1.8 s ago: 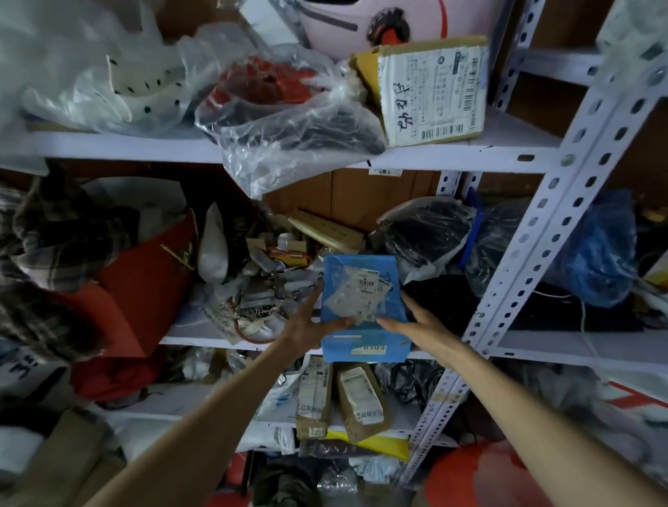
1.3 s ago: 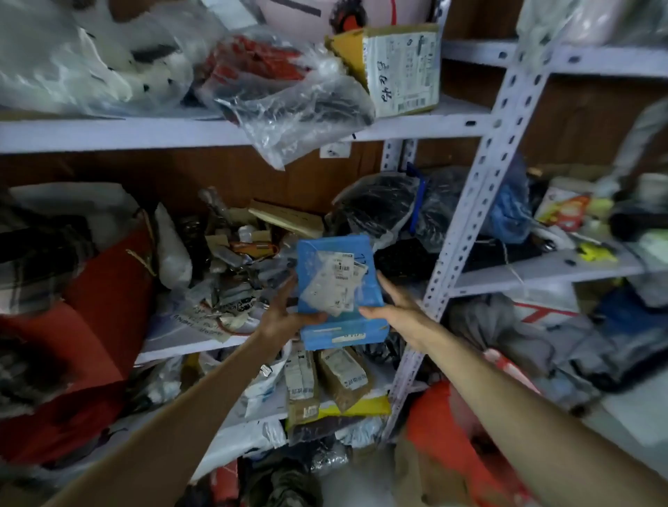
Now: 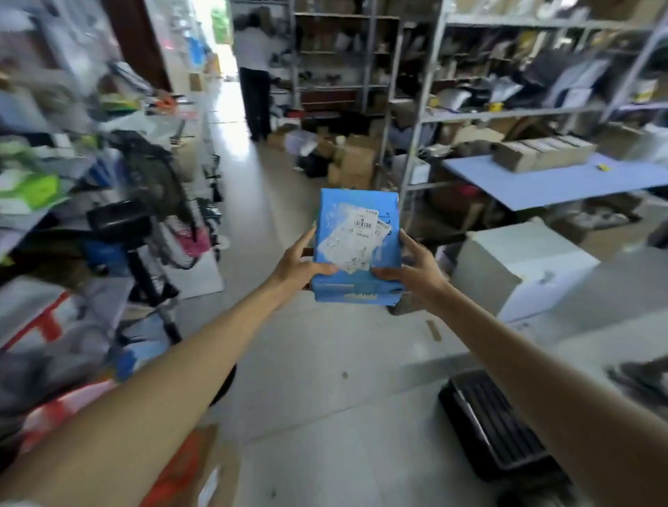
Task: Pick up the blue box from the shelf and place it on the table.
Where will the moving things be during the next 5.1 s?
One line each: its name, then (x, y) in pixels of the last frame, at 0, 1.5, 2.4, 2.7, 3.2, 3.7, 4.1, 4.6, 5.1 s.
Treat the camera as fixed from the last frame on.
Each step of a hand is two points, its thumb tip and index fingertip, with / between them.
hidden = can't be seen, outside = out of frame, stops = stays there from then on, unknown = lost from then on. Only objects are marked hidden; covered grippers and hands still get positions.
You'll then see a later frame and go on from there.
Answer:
blue box: (358, 246) (565, 178) outside outside outside outside outside (640, 144) (603, 154)
left hand: (338, 271)/(321, 224) (542, 177)/(552, 159) (650, 165)/(665, 154) outside outside outside outside (647, 146)/(629, 137) (614, 156)/(594, 149)
right hand: (372, 274)/(391, 232) (561, 185)/(589, 177) (666, 169)/outside outside outside outside outside (660, 145)/(652, 136) (622, 156)/(612, 148)

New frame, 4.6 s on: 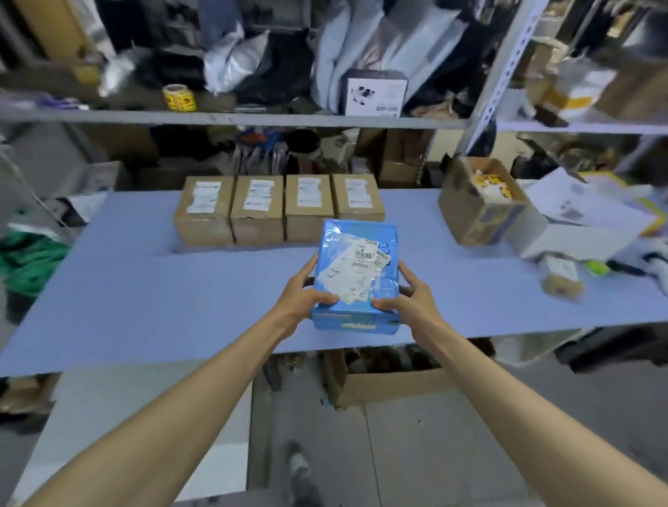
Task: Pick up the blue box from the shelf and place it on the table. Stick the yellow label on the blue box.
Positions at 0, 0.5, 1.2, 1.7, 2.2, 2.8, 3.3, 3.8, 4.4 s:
blue box: (357, 275) (329, 261) (328, 269) stops
yellow fragile label: (386, 263) (386, 263) (386, 263) (386, 263) (386, 263) (386, 263) (389, 268) (383, 254) (333, 243)
left hand: (337, 298)/(323, 252) (315, 282)/(297, 249) (318, 279)/(299, 261) (314, 276)/(297, 259) (313, 274)/(297, 257) (310, 267)/(297, 255) (309, 268)/(296, 256) (310, 264)/(296, 243) (328, 235)/(326, 234)
right hand: (370, 304)/(393, 260) (342, 285)/(358, 249) (342, 288)/(356, 256) (338, 274)/(353, 252) (339, 271)/(354, 251) (385, 260)/(392, 259) (387, 269)/(397, 271) (382, 254)/(386, 254) (330, 243)/(334, 243)

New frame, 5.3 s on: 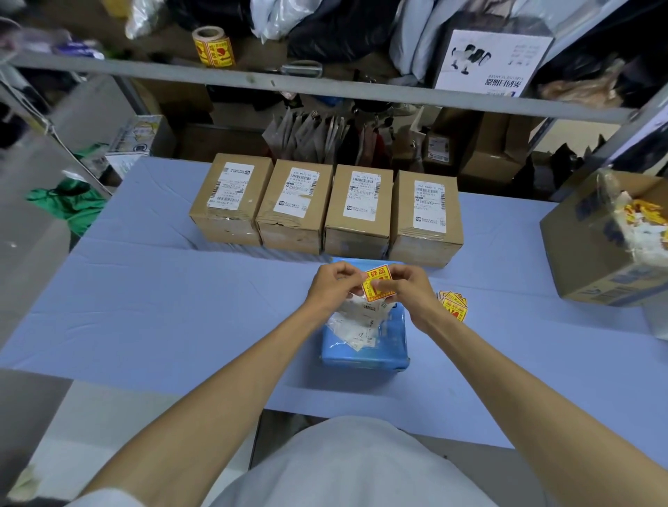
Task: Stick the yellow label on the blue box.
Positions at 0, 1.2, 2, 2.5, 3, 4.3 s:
yellow fragile label: (378, 283) (383, 281) (369, 280) (372, 279) (370, 278) (370, 266)
right hand: (372, 282)/(372, 277) (380, 277)/(377, 275) (375, 283)/(367, 280) (377, 280)/(371, 280) (372, 276)/(366, 275) (387, 267)/(378, 268)

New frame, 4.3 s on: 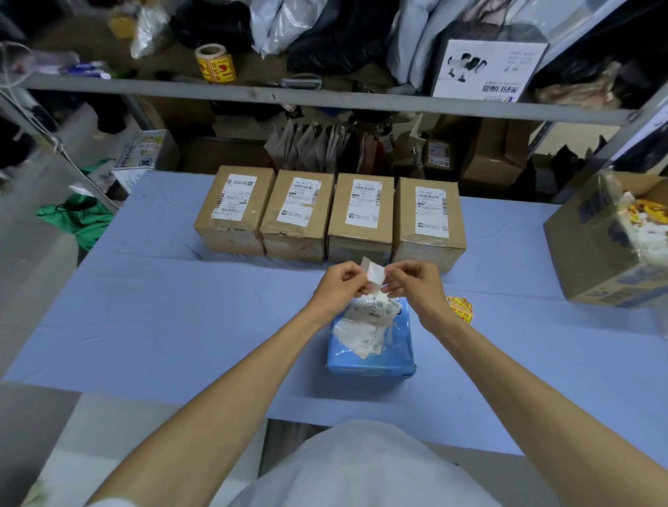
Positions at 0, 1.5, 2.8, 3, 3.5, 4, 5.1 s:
yellow fragile label: (374, 273) (375, 279) (372, 285) (370, 295) (369, 334) stops
left hand: (364, 277)/(369, 281) (352, 269)/(358, 286) (365, 282)/(362, 279) (362, 292)/(358, 288) (361, 328)/(341, 312) (363, 336)/(340, 316) (332, 312)/(345, 295)
right hand: (390, 273)/(382, 275) (396, 275)/(387, 277) (384, 286)/(387, 290) (380, 297)/(390, 293) (378, 338)/(393, 328) (376, 337)/(392, 334) (376, 320)/(371, 312)

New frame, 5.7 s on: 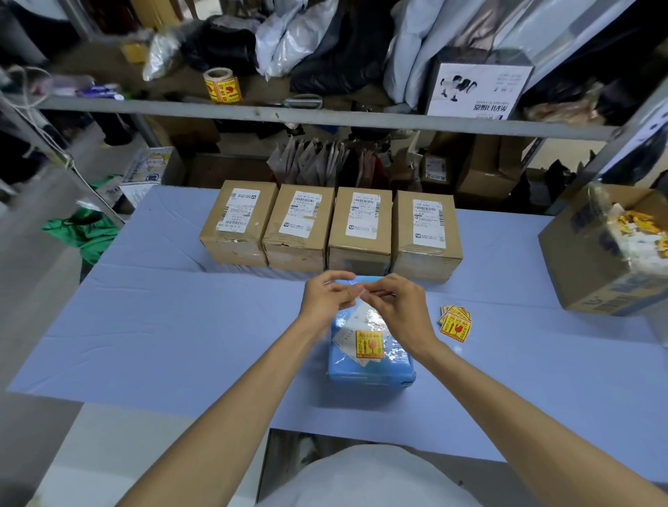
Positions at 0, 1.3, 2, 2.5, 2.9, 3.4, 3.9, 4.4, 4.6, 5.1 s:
blue box: (371, 332) (371, 332) (371, 332) (371, 332) (371, 332) (371, 332) (371, 332) (368, 331) (369, 329) (387, 333)
yellow fragile label: (369, 344) (369, 344) (369, 344) (369, 344) (369, 344) (369, 344) (369, 344) (370, 344) (370, 344) (387, 348)
left hand: (359, 286)/(358, 281) (385, 274)/(386, 273) (422, 267)/(425, 263) (535, 273)/(541, 261) (616, 251)/(623, 225) (591, 233)/(593, 212) (423, 262)/(419, 248) (357, 319)/(341, 287) (361, 329)/(338, 288) (377, 339)/(356, 294)
right hand: (362, 293)/(361, 286) (386, 275)/(384, 276) (427, 262)/(428, 263) (563, 277)/(569, 271) (655, 256)/(663, 255) (651, 230)/(647, 232) (449, 257)/(452, 253) (391, 325)/(405, 304) (386, 332)/(403, 304) (401, 341)/(425, 313)

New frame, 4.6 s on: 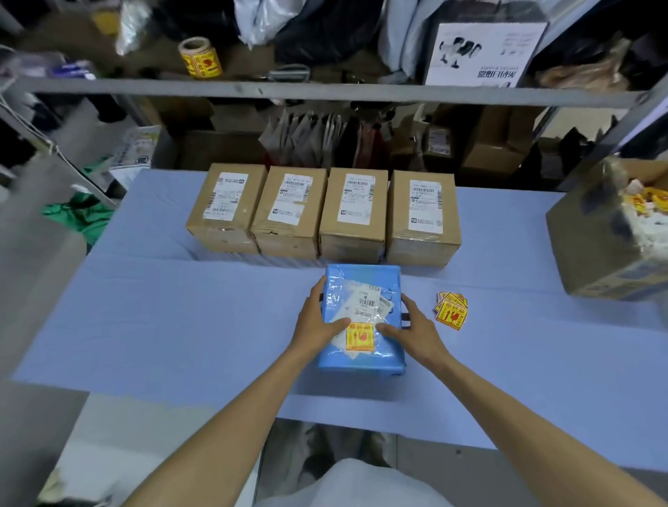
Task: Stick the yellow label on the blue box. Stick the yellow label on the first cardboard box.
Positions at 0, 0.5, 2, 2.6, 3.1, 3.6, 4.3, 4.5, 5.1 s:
blue box: (362, 318) (380, 322) (497, 238) (497, 229) (503, 227) stops
yellow fragile label: (360, 337) (377, 341) (514, 241) (512, 233) stops
cardboard box with white shipping label: (424, 216) (424, 216) (424, 216) (424, 216) (424, 212) (424, 213) (433, 235) (434, 268) (386, 319)
left hand: (351, 321)/(328, 279) (366, 332)/(346, 285) (506, 235)/(477, 201) (502, 226)/(481, 190) (426, 217)/(404, 188) (423, 218)/(404, 187) (436, 252)/(412, 221) (428, 285)/(410, 252) (361, 336)/(345, 292)
right hand: (376, 323)/(396, 294) (392, 333)/(418, 303) (527, 237)/(534, 220) (527, 227)/(535, 204) (456, 217)/(462, 198) (435, 223)/(446, 201) (452, 255)/(468, 217) (454, 287)/(472, 242) (399, 340)/(418, 297)

